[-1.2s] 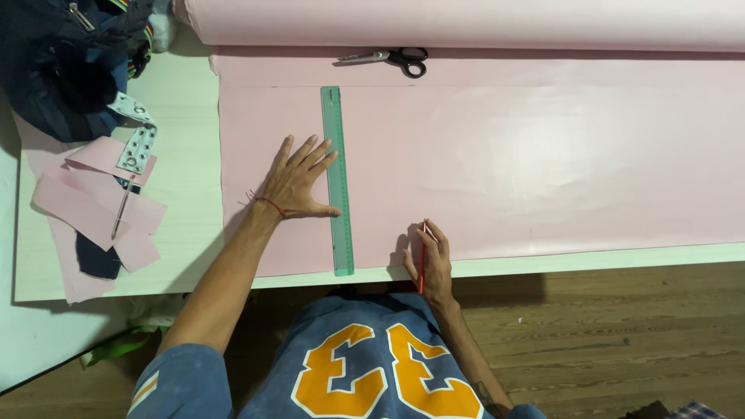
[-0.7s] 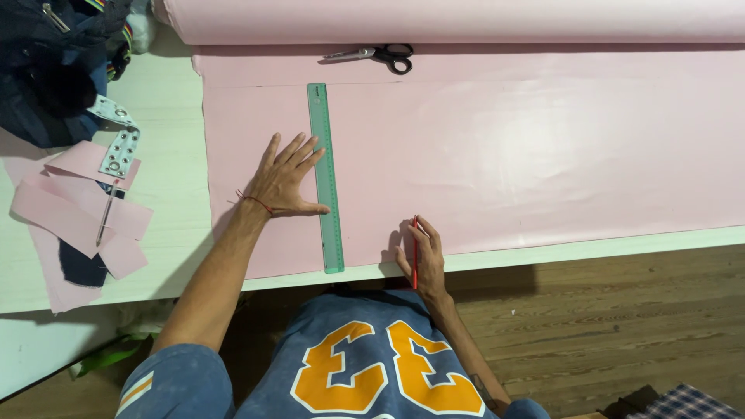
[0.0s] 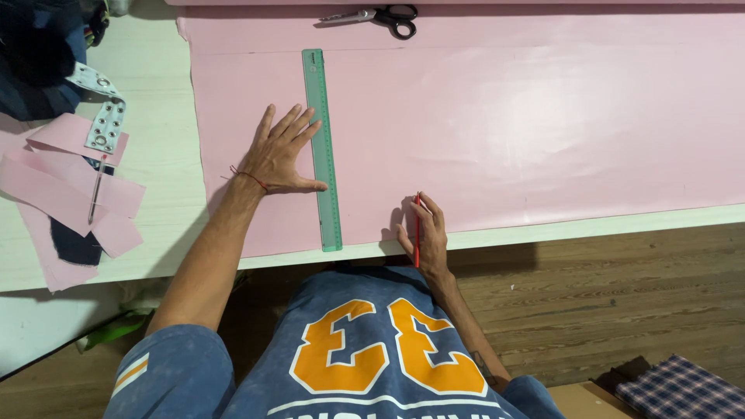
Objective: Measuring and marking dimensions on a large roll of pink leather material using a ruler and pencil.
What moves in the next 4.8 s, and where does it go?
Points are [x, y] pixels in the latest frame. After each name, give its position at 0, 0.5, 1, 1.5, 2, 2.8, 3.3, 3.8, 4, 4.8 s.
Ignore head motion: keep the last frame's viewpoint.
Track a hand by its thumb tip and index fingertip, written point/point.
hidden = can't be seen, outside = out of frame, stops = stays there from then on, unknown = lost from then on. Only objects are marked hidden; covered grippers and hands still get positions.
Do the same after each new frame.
green transparent ruler: [322, 149] [321, 149] [321, 149] [320, 148] [321, 155] [320, 152] [322, 149] [304, 155] [266, 167] [244, 186]
red pencil: [417, 230] [416, 229] [417, 229] [428, 214] [380, 113] [341, 75] [364, 223] [425, 185] [427, 180] [428, 188]
left hand: [326, 188]/[319, 123] [327, 186]/[318, 121] [327, 185]/[317, 121] [327, 185]/[316, 121] [327, 191]/[316, 126] [325, 192]/[315, 126] [326, 190]/[317, 124] [310, 195]/[297, 129] [278, 206]/[259, 142] [265, 195]/[252, 178]
right hand: [398, 224]/[410, 204] [398, 223]/[410, 203] [397, 223]/[409, 203] [418, 203]/[415, 185] [372, 103]/[375, 99] [333, 73]/[338, 75] [352, 226]/[356, 221] [424, 193]/[414, 177] [426, 193]/[418, 175] [422, 200]/[432, 195]

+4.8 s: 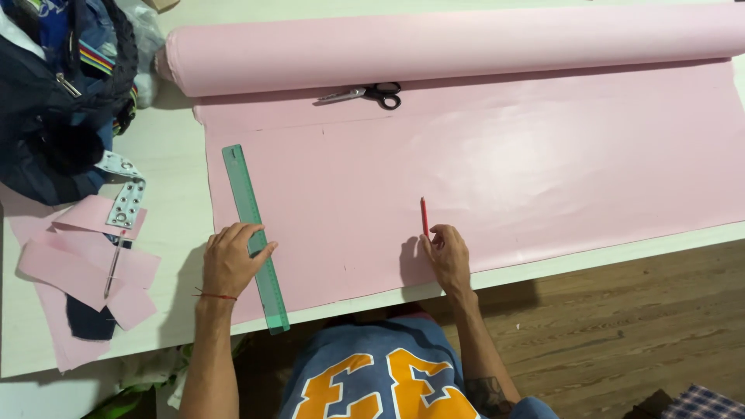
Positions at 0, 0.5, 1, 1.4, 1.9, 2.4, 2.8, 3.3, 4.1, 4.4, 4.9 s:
green transparent ruler: [255, 237] [256, 241] [308, 253] [510, 245] [620, 246] [672, 225] [676, 208] [627, 213] [608, 224] [619, 227] [619, 227]
red pencil: [426, 226] [434, 235] [527, 276] [642, 329] [734, 311] outside outside [697, 176] [659, 200] [640, 210] [640, 209]
black-handled scissors: [364, 93] [364, 93] [364, 93] [364, 93] [364, 93] [364, 93] [364, 93] [364, 93] [364, 93] [373, 96] [379, 111]
left hand: [274, 245]/[261, 229] [280, 259]/[261, 250] [318, 270]/[306, 269] [526, 264]/[516, 252] [647, 270]/[635, 263] [660, 207]/[653, 205] [619, 207]/[604, 196] [594, 249]/[566, 240] [468, 160]/[463, 152] [402, 111]/[393, 90] [415, 122]/[403, 125]
right hand: [422, 237]/[431, 232] [420, 255]/[434, 243] [517, 287]/[515, 294] [617, 333]/[610, 356] [715, 309]/[704, 292] outside/[742, 260] outside/[740, 203] [683, 183]/[668, 179] [660, 206]/[654, 199] [645, 216]/[639, 211] [631, 216]/[636, 210]

